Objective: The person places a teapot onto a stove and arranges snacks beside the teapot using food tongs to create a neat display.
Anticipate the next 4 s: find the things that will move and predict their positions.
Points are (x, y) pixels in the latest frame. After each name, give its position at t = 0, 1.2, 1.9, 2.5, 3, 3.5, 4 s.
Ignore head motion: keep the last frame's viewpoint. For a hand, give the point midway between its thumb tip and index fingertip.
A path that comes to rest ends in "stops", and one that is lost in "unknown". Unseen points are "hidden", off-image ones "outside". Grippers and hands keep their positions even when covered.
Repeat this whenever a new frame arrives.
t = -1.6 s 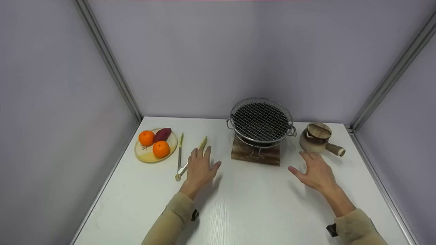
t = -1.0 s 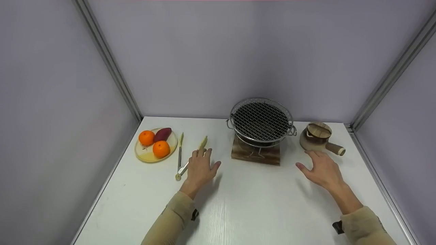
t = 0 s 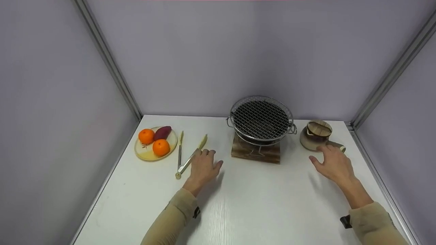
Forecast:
left hand: (217, 157) (225, 160) (230, 159) (232, 159) (234, 158) (235, 158) (237, 156)
right hand: (314, 153) (320, 150) (324, 149) (325, 150) (332, 150) (335, 147) (336, 145)

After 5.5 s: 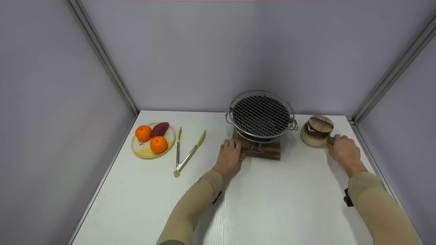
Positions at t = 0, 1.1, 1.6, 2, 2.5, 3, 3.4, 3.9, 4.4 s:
ceramic teapot with wooden lid and side handle: (317, 131) (317, 131) (317, 131) (317, 131) (319, 131) (321, 126) (324, 121) (325, 116) (324, 109)
right hand: (333, 142) (332, 142) (332, 142) (332, 143) (334, 143) (336, 138) (340, 133) (342, 127) (342, 119)

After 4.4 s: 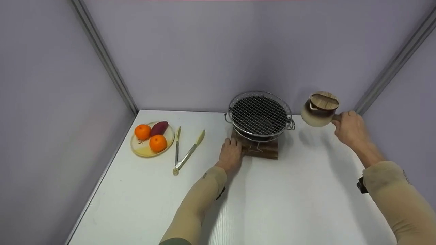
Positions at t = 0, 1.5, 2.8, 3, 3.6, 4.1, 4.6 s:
ceramic teapot with wooden lid and side handle: (320, 110) (309, 96) (289, 92) (287, 91) (279, 89) (274, 89) (271, 91)
right hand: (338, 119) (326, 106) (306, 100) (303, 99) (296, 97) (290, 96) (287, 97)

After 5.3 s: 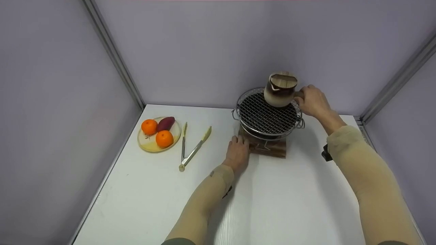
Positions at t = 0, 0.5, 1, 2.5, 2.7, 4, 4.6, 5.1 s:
left hand: (245, 146) (244, 146) (245, 146) (243, 144) (241, 142) (227, 137) (221, 142) (215, 141)
right hand: (298, 97) (298, 95) (298, 94) (309, 95) (310, 96) (320, 124) (316, 131) (312, 136)

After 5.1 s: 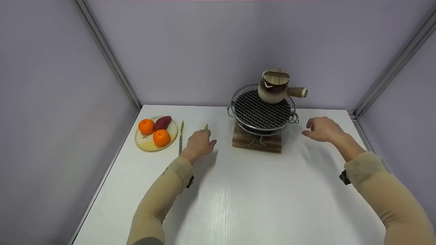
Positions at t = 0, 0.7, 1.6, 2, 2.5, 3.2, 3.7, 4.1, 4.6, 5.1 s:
left hand: (211, 138) (199, 141) (193, 143) (190, 145) (187, 145) (187, 143) stops
right hand: (306, 131) (297, 135) (285, 139) (281, 142) (275, 145) (268, 149) stops

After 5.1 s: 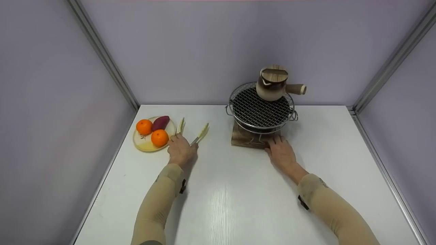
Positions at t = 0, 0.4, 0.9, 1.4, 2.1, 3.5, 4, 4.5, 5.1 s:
metal food tongs with yellow tips: (189, 140) (190, 138) (188, 137) (188, 138) (182, 138) (164, 142) (157, 144) (153, 146) (154, 149)
left hand: (186, 142) (187, 140) (186, 139) (185, 140) (180, 142) (163, 146) (156, 148) (153, 151) (153, 154)

